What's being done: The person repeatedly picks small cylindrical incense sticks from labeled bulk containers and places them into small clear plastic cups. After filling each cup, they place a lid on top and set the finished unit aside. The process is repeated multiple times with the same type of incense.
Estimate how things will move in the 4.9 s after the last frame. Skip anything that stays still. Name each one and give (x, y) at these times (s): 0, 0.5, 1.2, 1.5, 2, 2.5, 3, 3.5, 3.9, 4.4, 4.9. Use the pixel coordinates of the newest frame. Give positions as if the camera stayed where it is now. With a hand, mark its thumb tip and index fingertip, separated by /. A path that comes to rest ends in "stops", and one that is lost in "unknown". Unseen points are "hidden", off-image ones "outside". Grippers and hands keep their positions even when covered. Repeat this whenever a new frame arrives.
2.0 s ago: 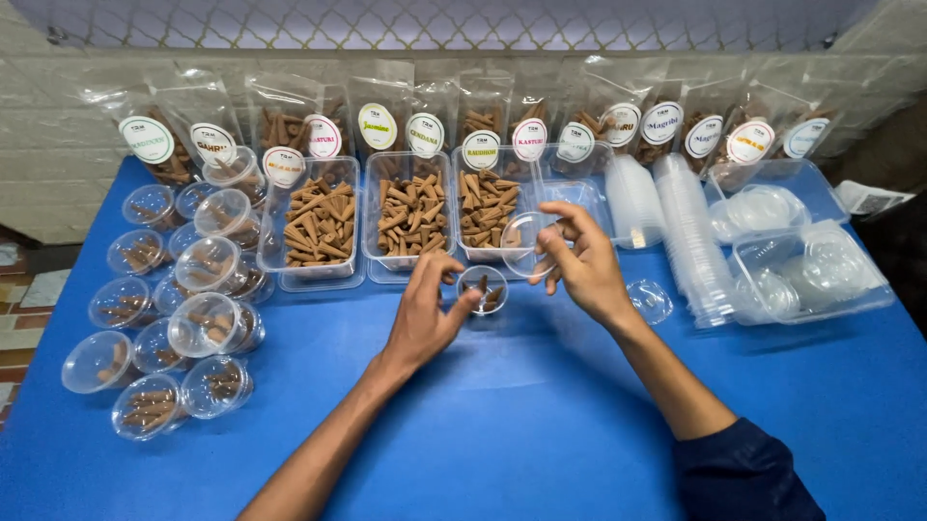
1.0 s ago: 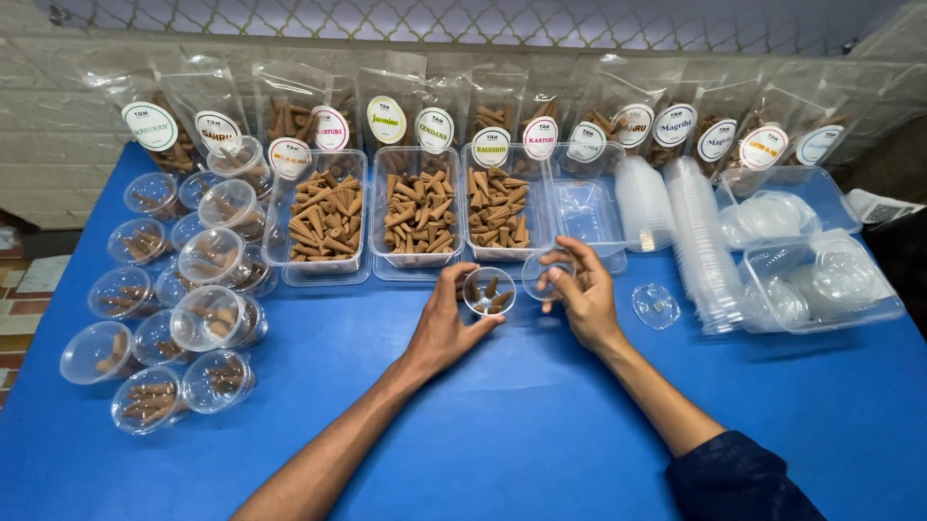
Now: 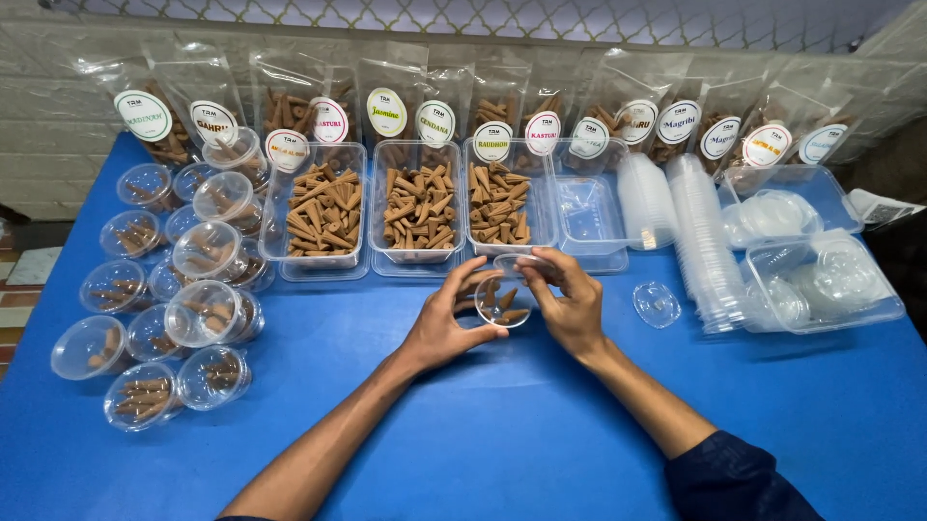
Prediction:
clear round plastic lid: (517, 268) (503, 287) (494, 294) (491, 292) (490, 293) (490, 294) (488, 292) (489, 290) (491, 290) (494, 292) (485, 294)
left hand: (506, 335)/(484, 257) (504, 334)/(487, 260) (502, 327)/(488, 269) (501, 325)/(485, 271) (501, 324)/(483, 276) (499, 322)/(482, 276) (493, 317)/(476, 273) (493, 318)/(476, 272) (486, 306)/(476, 270) (480, 299)/(486, 264) (488, 306)/(489, 268)
right hand: (523, 269)/(531, 248) (516, 276)/(515, 262) (509, 285)/(494, 281) (505, 293)/(488, 291) (500, 301)/(481, 298) (507, 309)/(481, 298) (505, 314)/(488, 294) (505, 309)/(496, 289) (505, 307)/(499, 286) (511, 304)/(501, 282) (498, 311)/(499, 287)

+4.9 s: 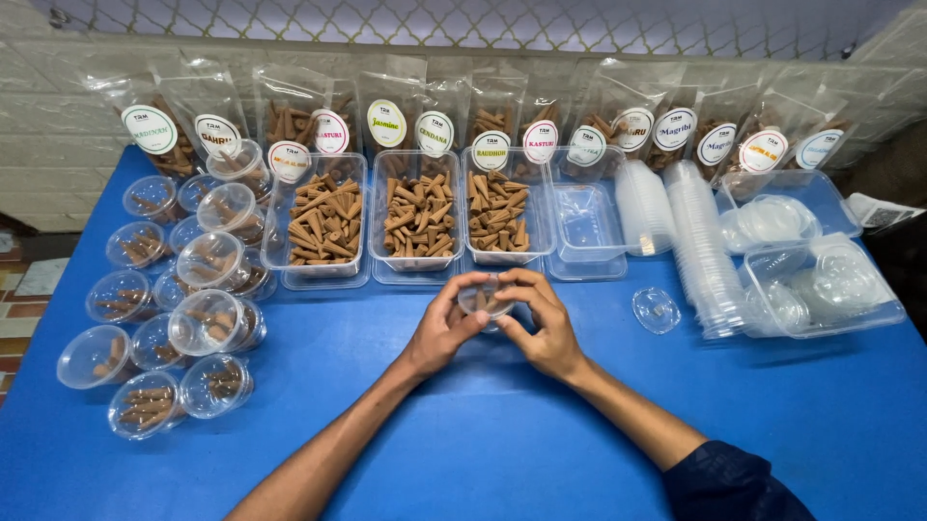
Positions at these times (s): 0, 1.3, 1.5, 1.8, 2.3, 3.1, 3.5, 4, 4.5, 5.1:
clear plastic cup with incense cones: (487, 305) (485, 306) (484, 307) (483, 307) (483, 307) (491, 316) (491, 318) (493, 321) (495, 321) (456, 327)
clear round plastic lid: (485, 300) (485, 301) (484, 303) (482, 302) (483, 304) (491, 313) (491, 313) (493, 316) (495, 318) (458, 323)
left hand: (487, 311)/(489, 273) (472, 307)/(479, 276) (474, 316)/(482, 276) (467, 310)/(480, 271) (473, 307)/(481, 275) (479, 301)/(491, 292) (478, 295)/(499, 285) (479, 300)/(496, 291) (510, 350)/(502, 292) (469, 359)/(453, 299)
right hand: (498, 316)/(499, 292) (488, 329)/(500, 305) (484, 335)/(495, 305) (485, 338)/(491, 292) (496, 315)/(490, 285) (500, 312)/(494, 284) (504, 301)/(495, 277) (506, 298)/(493, 284) (512, 295)/(497, 280) (522, 293)/(504, 274)

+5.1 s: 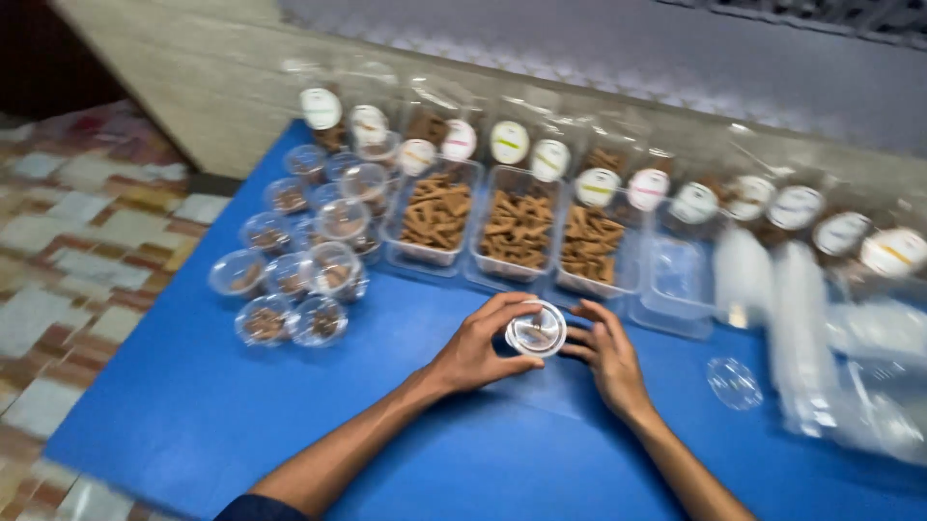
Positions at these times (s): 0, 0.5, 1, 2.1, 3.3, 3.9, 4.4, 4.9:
clear plastic cup with incense cones: (533, 331) (299, 325) (305, 322) stops
clear round plastic lid: (536, 329) (293, 321) (301, 319) stops
small clear plastic cup: hidden hidden hidden hidden hidden hidden (765, 319) (606, 333)
left hand: (539, 363)/(538, 305) (315, 346)/(257, 301) (321, 342)/(266, 299) (328, 342)/(261, 293) (560, 324)/(566, 311) (567, 329)/(576, 320) (566, 328)/(576, 318) (582, 379)/(578, 303)
right hand: (598, 323)/(583, 301) (587, 330)/(574, 312) (580, 334)/(565, 320) (577, 335)/(561, 323) (654, 300)/(653, 291) (764, 311)/(768, 302) (785, 308)/(780, 300) (625, 314)/(618, 306)

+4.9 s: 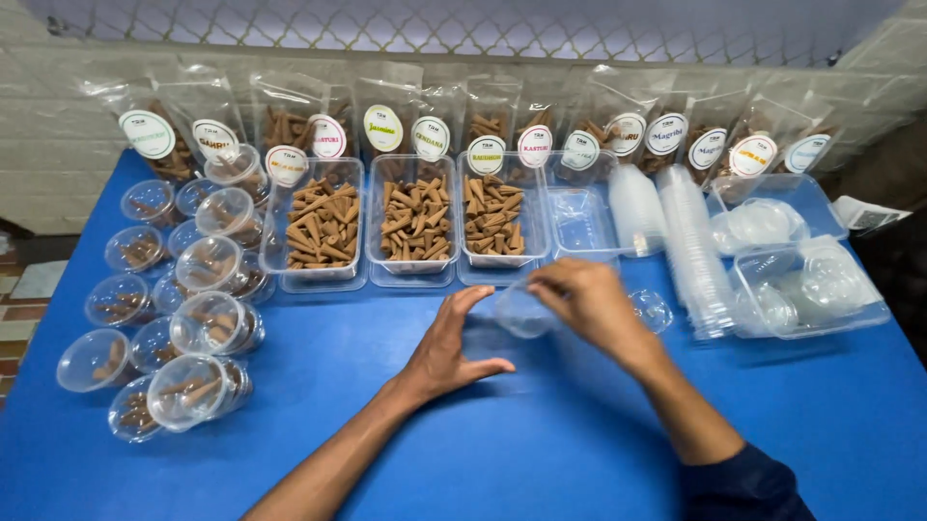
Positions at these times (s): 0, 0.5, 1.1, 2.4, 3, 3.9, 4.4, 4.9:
small clear plastic cup: (524, 308) (479, 308) stops
brown incense cone: hidden hidden hidden (487, 283) (463, 300) stops
left hand: (512, 361)/(490, 288) (482, 340)/(465, 267) (482, 342)/(470, 277) (480, 340)/(466, 270) stops
right hand: (537, 284)/(528, 278) (493, 294)/(482, 281) (525, 220)/(521, 211) (489, 281)/(489, 274) (475, 302)/(470, 298) (515, 251)/(514, 242) (517, 179)/(516, 183) (508, 178)/(506, 180)

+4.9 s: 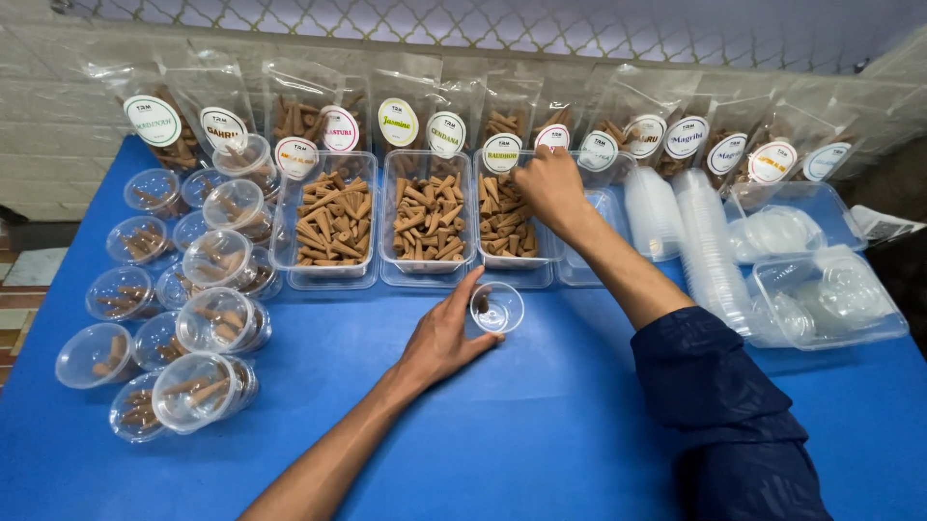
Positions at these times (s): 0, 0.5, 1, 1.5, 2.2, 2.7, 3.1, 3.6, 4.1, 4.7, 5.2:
brown incense cone: hidden (517, 259) (495, 302) stops
brown incense cone: hidden hidden hidden hidden hidden hidden hidden (514, 187) (505, 309) stops
right hand: (525, 178)/(523, 179) (526, 260)/(524, 255) (505, 301)/(506, 303) (500, 301)/(504, 303) (506, 303)/(503, 298) (521, 188)/(519, 185) (510, 181)/(501, 179) (519, 190)/(517, 181) (516, 310)/(516, 307) stops

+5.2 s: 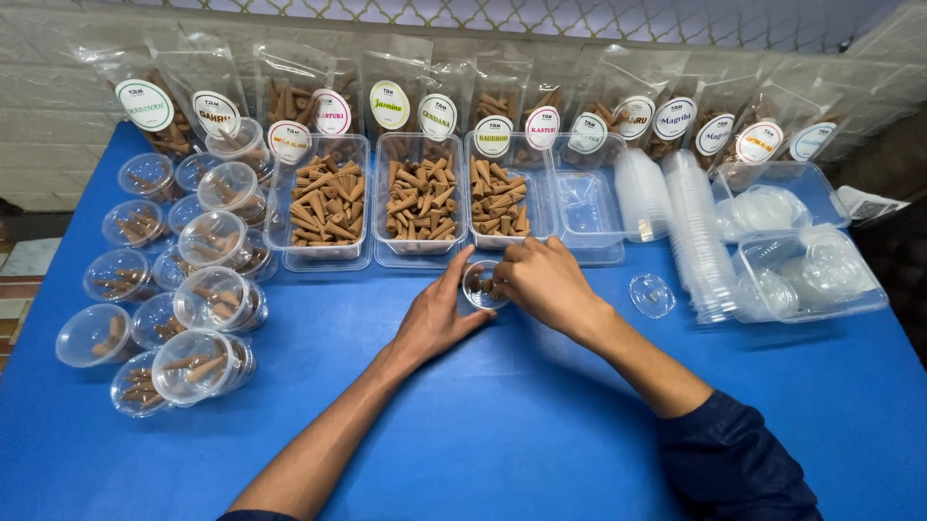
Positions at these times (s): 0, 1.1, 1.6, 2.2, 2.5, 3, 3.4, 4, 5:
right hand: (505, 288)/(504, 283) (510, 177)/(511, 175) (517, 166)/(517, 164) (498, 291)/(498, 289) (496, 294)/(494, 297) (496, 298)/(492, 300) (503, 247)/(497, 241) (487, 180)/(485, 177) (496, 285)/(495, 284)

